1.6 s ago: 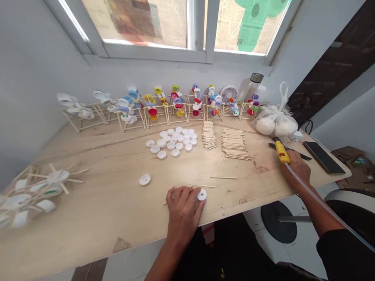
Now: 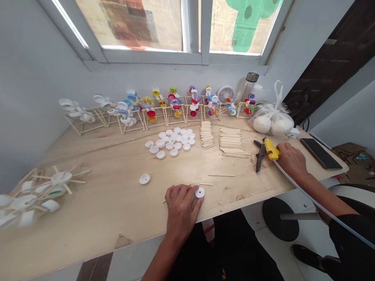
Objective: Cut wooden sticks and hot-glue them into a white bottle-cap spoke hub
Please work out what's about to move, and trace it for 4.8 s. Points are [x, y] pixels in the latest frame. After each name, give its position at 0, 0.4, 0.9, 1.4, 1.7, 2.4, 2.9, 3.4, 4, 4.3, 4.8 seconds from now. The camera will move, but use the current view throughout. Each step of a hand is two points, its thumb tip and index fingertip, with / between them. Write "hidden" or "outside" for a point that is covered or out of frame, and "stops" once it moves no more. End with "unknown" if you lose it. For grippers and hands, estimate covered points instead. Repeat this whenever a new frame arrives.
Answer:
white bottle-cap hub with hole: [200, 192] [200, 192] [200, 192] [200, 193] [200, 191] [199, 191] [199, 191] [199, 191] [199, 191] [191, 191] [190, 192]
long wooden stick: [221, 176] [221, 176] [221, 176] [221, 176] [221, 176] [221, 176] [221, 176] [221, 176] [221, 175] [233, 167] [234, 167]
long wooden stick: [177, 194] hidden hidden hidden hidden [178, 192] [178, 183] hidden hidden hidden hidden
left hand: [199, 196]/[200, 190] [199, 197]/[200, 191] [199, 197]/[201, 192] [199, 198]/[200, 191] [199, 199]/[199, 188] [178, 194]/[179, 193] [180, 182]/[181, 185] [202, 171]/[204, 172] [198, 196]/[198, 190] [189, 196]/[191, 191] [187, 197]/[190, 190]
right hand: [275, 155]/[277, 152] [274, 159]/[274, 153] [275, 161]/[273, 154] [276, 162]/[275, 152] [216, 195]/[211, 185] [201, 198]/[207, 194] [219, 191]/[219, 188] [226, 190]/[224, 189] [220, 174]/[220, 176] [229, 165]/[228, 166] [207, 183]/[208, 186]

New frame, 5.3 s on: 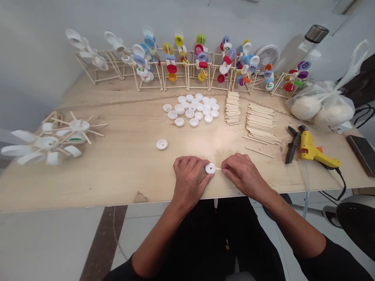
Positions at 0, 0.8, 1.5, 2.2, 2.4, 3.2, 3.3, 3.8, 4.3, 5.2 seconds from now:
white bottle-cap hub with hole: [210, 169] [210, 168] [210, 168] [215, 176] [218, 177] stops
left hand: [210, 172]/[210, 167] [210, 172]/[210, 167] [211, 173]/[210, 167] [209, 185]/[211, 177] [209, 190]/[214, 184] [213, 181]/[220, 176] [213, 181]/[220, 176] [211, 181]/[219, 177] [211, 179]/[218, 178] [209, 181]/[220, 174]
right hand: [224, 169]/[223, 172] [221, 169]/[220, 171] [220, 168]/[219, 172] [228, 183]/[224, 179] [224, 183]/[221, 177] [220, 183]/[220, 176] [221, 183]/[219, 176] [224, 182]/[221, 170] [221, 180]/[218, 171] [221, 180]/[218, 172]

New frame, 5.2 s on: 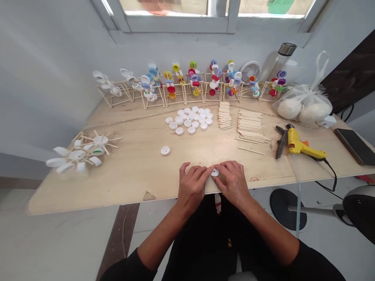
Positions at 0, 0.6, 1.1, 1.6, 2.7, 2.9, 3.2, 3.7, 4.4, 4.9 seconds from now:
white bottle-cap hub with hole: [214, 172] [204, 170] [203, 171] [203, 171] [203, 171] [203, 171] [203, 171] [199, 170] [197, 167] [197, 167]
short wooden stick: hidden [197, 170] hidden hidden [194, 170] [194, 170] [193, 170] [192, 169] [189, 168] [189, 166]
short wooden stick: hidden hidden hidden hidden hidden hidden hidden [223, 136] [206, 165] [204, 166]
left hand: [204, 175]/[213, 169] [193, 176]/[196, 172] [203, 177]/[204, 158] [179, 171]/[178, 141] [176, 154]/[179, 149] [189, 169]/[191, 164] [192, 174]/[196, 173] [188, 171]/[191, 173] [189, 170]/[193, 168] [189, 167]/[195, 168]
right hand: [215, 175]/[213, 168] [206, 174]/[203, 167] [223, 164]/[216, 150] [186, 218]/[182, 168] [232, 135]/[228, 132] [231, 124]/[227, 122] [228, 120]/[226, 121] [221, 135]/[221, 138] [208, 162]/[206, 166] [207, 162]/[206, 166]

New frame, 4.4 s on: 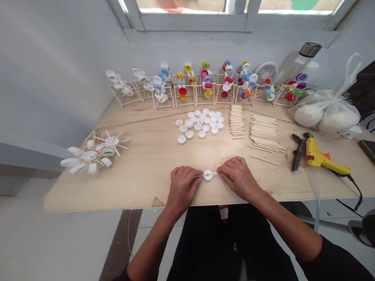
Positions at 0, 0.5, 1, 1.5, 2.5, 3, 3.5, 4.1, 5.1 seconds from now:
yellow hot glue gun: [317, 156] [317, 156] [317, 156] [317, 156] [327, 152] [332, 149] [278, 146] [253, 179] [277, 187]
short wooden stick: [217, 173] [215, 174] [216, 174] [228, 167] stops
left hand: [200, 179]/[204, 177] [201, 176]/[206, 177] [200, 177]/[206, 177] [205, 180]/[205, 172] [209, 181]/[209, 175] [208, 180]/[209, 175] [208, 181]/[208, 175] [208, 180]/[208, 175] [225, 167]/[227, 168]
right hand: [220, 172]/[218, 175] [219, 171]/[217, 175] [220, 170]/[219, 176] [240, 165]/[235, 164] [325, 161]/[328, 150] [313, 156]/[314, 152] [263, 151]/[264, 152] [242, 186]/[242, 190] [261, 188]/[263, 198]

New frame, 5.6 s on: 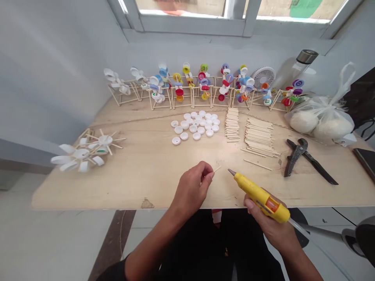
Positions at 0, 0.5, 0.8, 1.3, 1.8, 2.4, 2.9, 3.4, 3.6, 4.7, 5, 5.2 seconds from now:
yellow hot glue gun: [261, 197] [239, 209] [238, 209] [237, 206] [239, 205] [236, 204] [246, 204] [312, 177] [333, 168] [306, 171] stops
short wooden stick: [216, 171] [206, 177] [206, 177] [207, 177] [206, 177] [206, 177] [206, 177] [189, 176] [183, 176] [181, 178] [183, 176] [187, 177]
left hand: [212, 173]/[213, 177] [205, 181]/[203, 184] [205, 182]/[202, 184] [205, 183]/[203, 185] [205, 182]/[202, 184] [205, 182]/[203, 184] [206, 181]/[202, 184] [189, 181]/[186, 181] [184, 182]/[181, 182] [179, 183]/[179, 179] [181, 182]/[181, 178] [185, 183]/[186, 181]
right hand: [245, 200]/[249, 208] [226, 208]/[239, 217] [225, 208]/[238, 216] [225, 206]/[238, 214] [226, 205]/[240, 214] [226, 205]/[239, 213] [232, 204]/[242, 211] unknown

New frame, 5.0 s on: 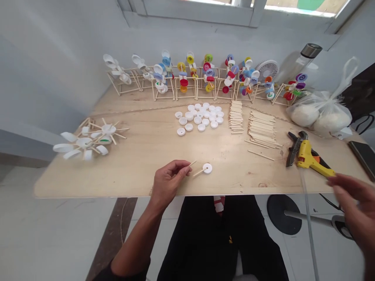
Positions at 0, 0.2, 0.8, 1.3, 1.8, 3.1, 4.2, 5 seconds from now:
short wooden stick: [199, 173] [199, 173] [211, 179] [217, 172] stops
short wooden stick: [191, 164] [194, 165] [192, 164] [198, 168] [203, 169] [204, 171] stops
left hand: [190, 169]/[190, 165] [194, 170]/[194, 169] [192, 169]/[190, 165] [194, 172]/[197, 170] [196, 172]/[200, 171] [199, 174]/[203, 174] stops

